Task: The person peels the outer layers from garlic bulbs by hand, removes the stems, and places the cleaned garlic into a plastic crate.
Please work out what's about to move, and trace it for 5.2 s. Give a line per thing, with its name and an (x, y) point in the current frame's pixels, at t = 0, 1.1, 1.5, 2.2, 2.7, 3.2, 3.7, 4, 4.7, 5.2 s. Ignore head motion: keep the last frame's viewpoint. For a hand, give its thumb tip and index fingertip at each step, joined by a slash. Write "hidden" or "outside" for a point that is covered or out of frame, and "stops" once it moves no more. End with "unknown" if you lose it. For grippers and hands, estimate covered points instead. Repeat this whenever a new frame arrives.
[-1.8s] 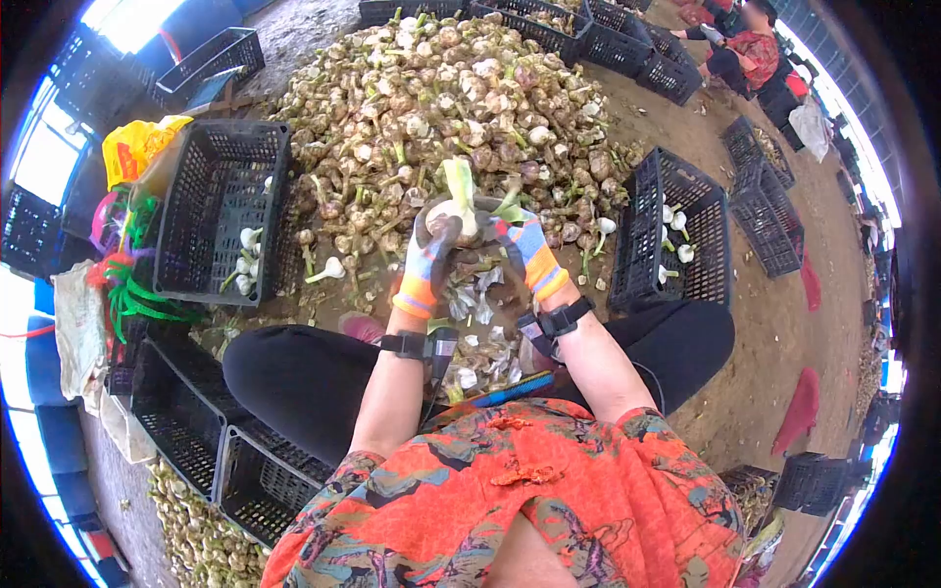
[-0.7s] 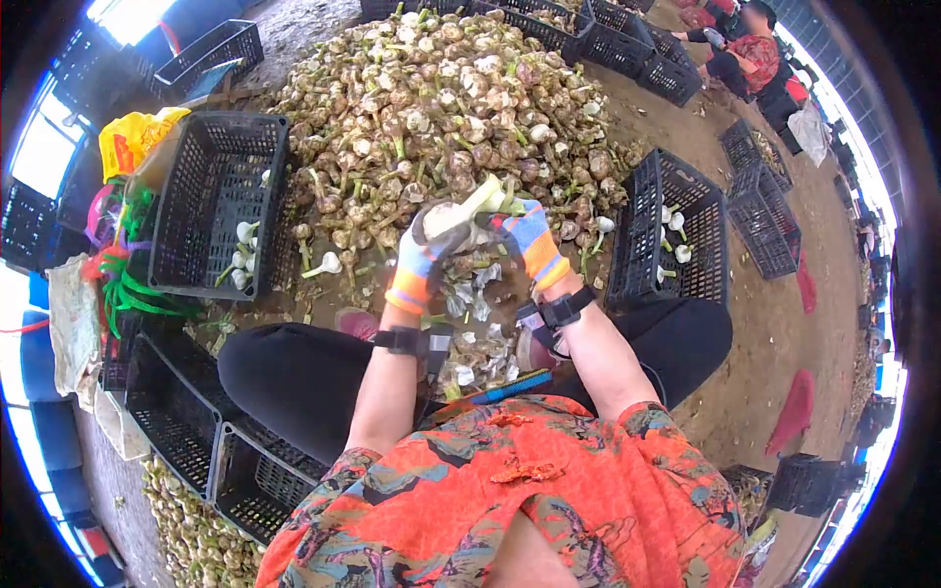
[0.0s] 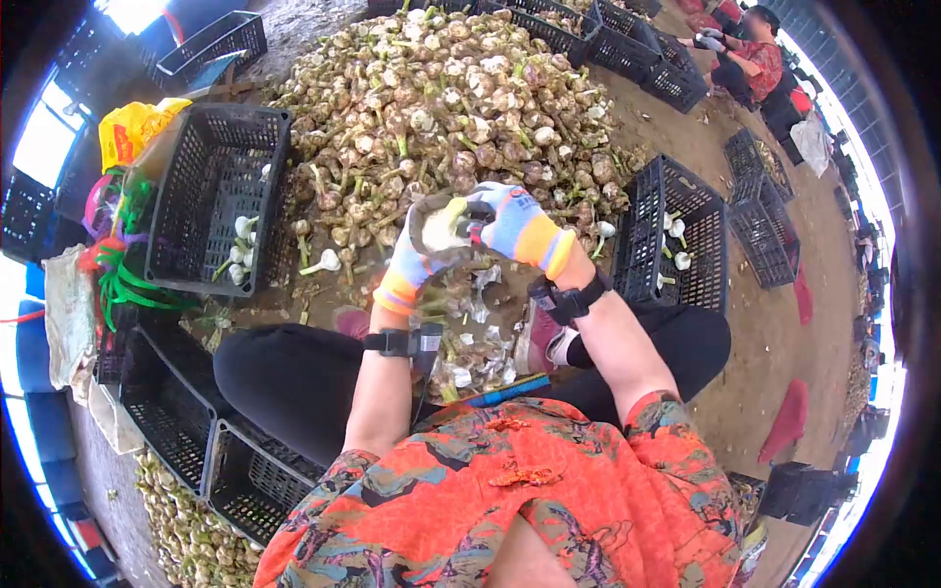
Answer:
large garlic bulb with green stem: (443, 228) (445, 217) (441, 218) (435, 213) (429, 209) (422, 215) (425, 217) (421, 218) (427, 220) (438, 227)
small red-handled knife: (473, 229) (481, 221) (467, 224) (468, 209) (464, 212) (471, 210) (464, 216) (457, 217) (466, 216) (464, 238)
left hand: (471, 243)/(445, 198) (466, 235)/(432, 201) (460, 233)/(428, 201) (445, 231)/(414, 191) (421, 216)/(409, 201) (414, 217)/(409, 198) (410, 220)/(401, 200) (405, 222)/(403, 207) (417, 218)/(413, 201) (418, 219)/(423, 202)
right hand: (469, 228)/(462, 213) (479, 219)/(489, 204) (469, 213)/(475, 206) (465, 214)/(466, 195) (467, 208)/(470, 194) (463, 210)/(461, 208) (461, 213)/(467, 207) (453, 217)/(451, 214) (461, 216)/(457, 212) (466, 237)/(472, 235)

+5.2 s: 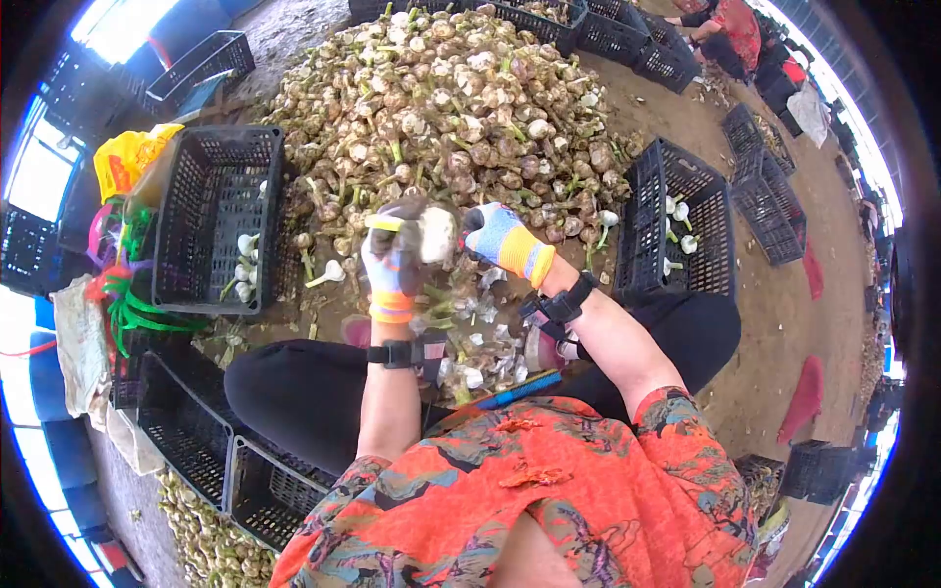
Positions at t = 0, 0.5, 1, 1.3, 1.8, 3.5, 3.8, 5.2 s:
large garlic bulb with green stem: (432, 234) (426, 237) (402, 226) (431, 237) (435, 246) (412, 234) (397, 232) (682, 252)
small red-handled knife: (462, 241) (459, 233) (467, 239) (458, 222) (462, 236) (445, 228) hidden (471, 212)
left hand: (411, 227)/(416, 209) (438, 241)/(439, 220) (346, 224)/(362, 203) (446, 241)/(445, 226) (419, 226)/(415, 212) (415, 224)/(423, 211) (360, 233)/(375, 221) (458, 241)/(425, 200)
right hand: (463, 240)/(469, 237) (459, 228)/(464, 233) (457, 237)/(458, 237) (452, 219)/(456, 222) (458, 245)/(465, 251) (447, 227)/(431, 212) (464, 274)/(452, 255) (457, 202)/(451, 190)

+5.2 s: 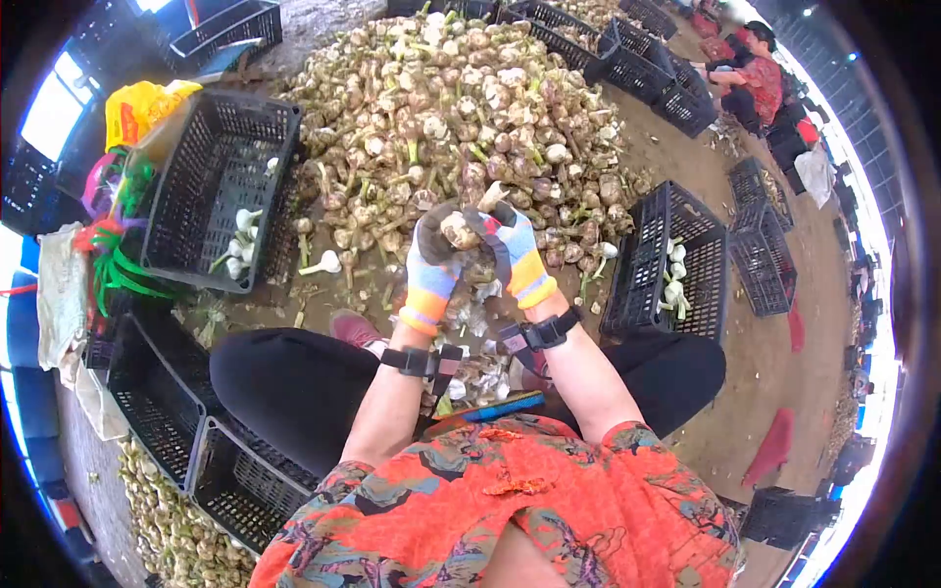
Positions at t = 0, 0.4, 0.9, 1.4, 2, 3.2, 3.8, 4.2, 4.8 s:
garlic bulb with short stem: (460, 229) (473, 235) (462, 234) (459, 254) (458, 243) (403, 246) (212, 259) stops
small red-handled knife: (490, 226) (516, 249) (512, 251) (502, 249) (490, 246) hidden hidden hidden (475, 245)
left hand: (473, 253)/(445, 207) (480, 260)/(468, 218) (475, 245)/(468, 220) (474, 275)/(463, 224) (467, 259)/(446, 212) (384, 228)/(395, 217) (324, 232)/(332, 221) (442, 259)/(423, 223) (446, 254)/(429, 218)
right hand: (478, 214)/(473, 202) (502, 242)/(497, 228) (502, 254)/(498, 233) (522, 240)/(525, 230) (489, 243)/(484, 234) (482, 234)/(480, 228) (457, 271)/(445, 256) (456, 215)/(452, 211) (462, 238)/(464, 227)

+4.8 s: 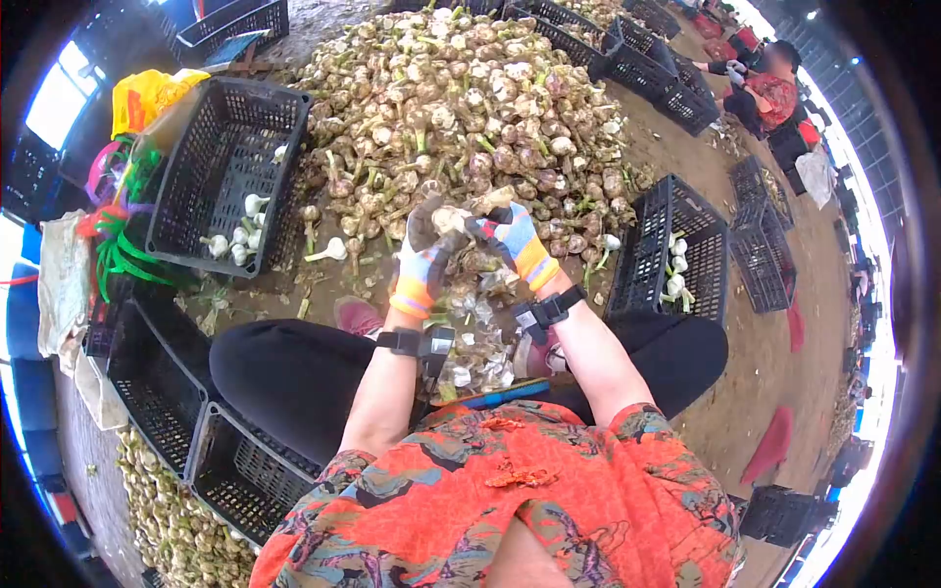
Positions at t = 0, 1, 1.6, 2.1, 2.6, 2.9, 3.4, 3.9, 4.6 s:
garlic bulb with green stem: (448, 222) (450, 225) (456, 222) (451, 233) (457, 239) (459, 242) (448, 231) (419, 231) (245, 217)
left hand: (457, 236)/(441, 201) (467, 237)/(460, 213) (476, 235)/(446, 201) (458, 238)/(437, 190) (453, 227)/(460, 204) (469, 237)/(461, 209) (443, 217)/(440, 208) (385, 214)/(409, 188) (391, 226)/(400, 231)
right hand: (472, 221)/(474, 211) (493, 224)/(483, 218) (489, 225)/(480, 210) (501, 225)/(501, 221) (478, 235)/(478, 227) (474, 237)/(478, 227) (477, 231)/(474, 225) (472, 301)/(476, 291) (463, 257)/(465, 252)

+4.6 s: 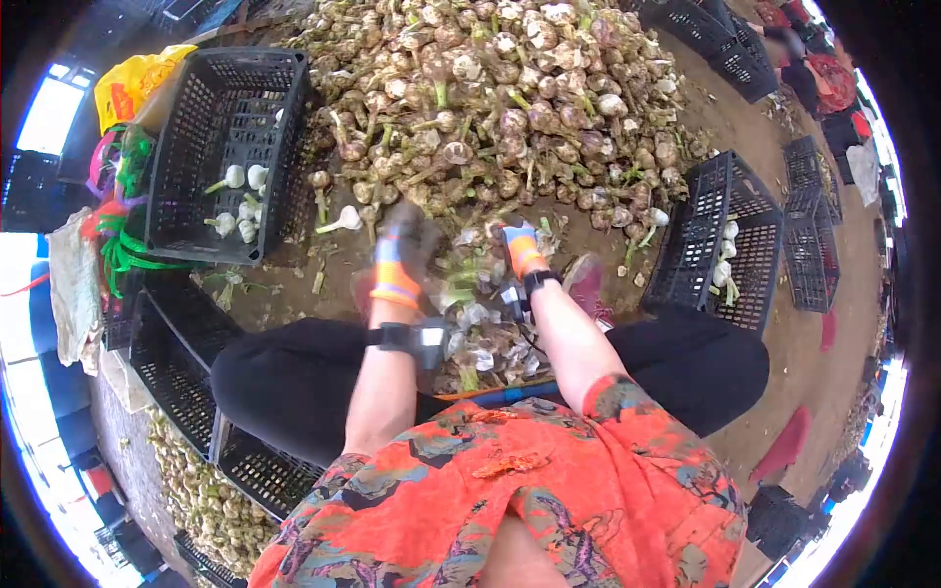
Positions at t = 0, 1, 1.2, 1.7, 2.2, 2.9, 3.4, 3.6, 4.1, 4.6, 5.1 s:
garlic bulb with pale stem: hidden (469, 215) (479, 219) (467, 225) (494, 247) (476, 238) (462, 233) (424, 228) (442, 240) (417, 230) (432, 243)
small red-handled knife: hidden (517, 229) (520, 234) (524, 249) (515, 242) (502, 232) (491, 233) (487, 234) (477, 235) (486, 250) (476, 262)
left hand: (403, 207)/(414, 210) (479, 246)/(449, 191) (458, 218)/(475, 197) (478, 239)/(463, 202) (499, 279)/(500, 228) (495, 257)/(484, 208) (435, 213)/(453, 204) (377, 212)/(410, 183) (402, 209)/(436, 184) (370, 212)/(397, 175) (367, 213)/(391, 198)
right hand: (491, 228)/(495, 220) (499, 224)/(495, 202) (511, 232)/(512, 206) (510, 244)/(505, 227) (560, 200)/(556, 193) (501, 233)/(508, 213) (524, 214)/(536, 198) (540, 249)/(553, 235) (472, 232)/(468, 219) (496, 240)/(488, 211) (468, 264)/(451, 248)

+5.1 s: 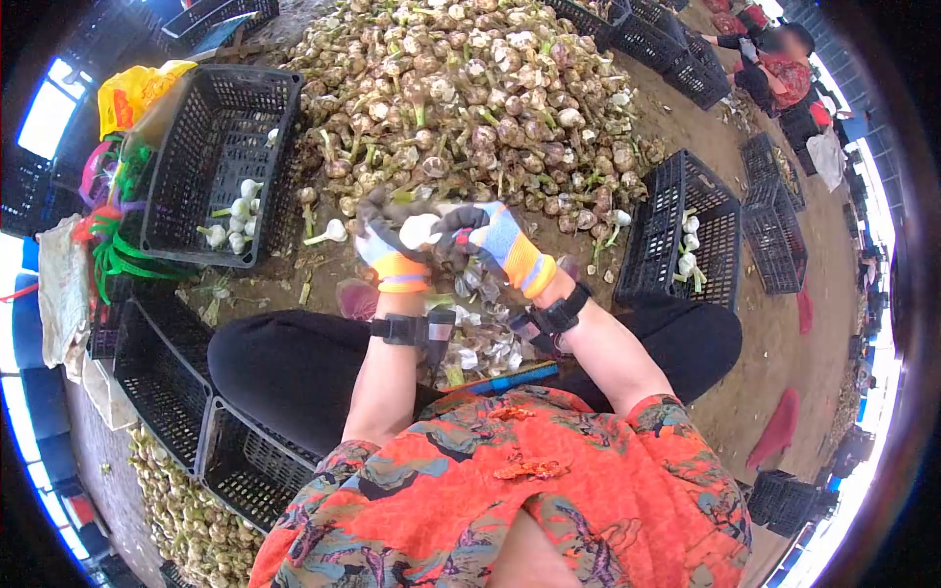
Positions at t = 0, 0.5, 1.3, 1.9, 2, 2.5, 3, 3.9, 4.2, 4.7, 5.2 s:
garlic bulb with pale stem: (419, 231) (446, 225) (483, 231) (493, 237) (543, 202) (475, 234) (469, 264) (315, 262) stops
small red-handled knife: (460, 237) hidden hidden hidden hidden hidden hidden hidden hidden (463, 200) (485, 211)
left hand: (364, 201)/(383, 193) (431, 198)/(421, 187) (474, 234)/(482, 219) (489, 256)/(502, 247) (504, 300)/(510, 287) (477, 262)/(478, 243) (472, 256)/(467, 244) (379, 238)/(376, 238) (379, 246)/(370, 243) (430, 212)/(418, 186) (444, 217)/(431, 189)
right hand: (454, 238)/(439, 226) (473, 205)/(477, 176) (519, 210)/(490, 208) (515, 218)/(504, 228) (564, 187)/(543, 194) (490, 224)/(479, 201) (480, 234)/(468, 231) (452, 278)/(445, 268) (428, 266)/(430, 260) (449, 196)/(446, 189) (469, 208)/(463, 196)

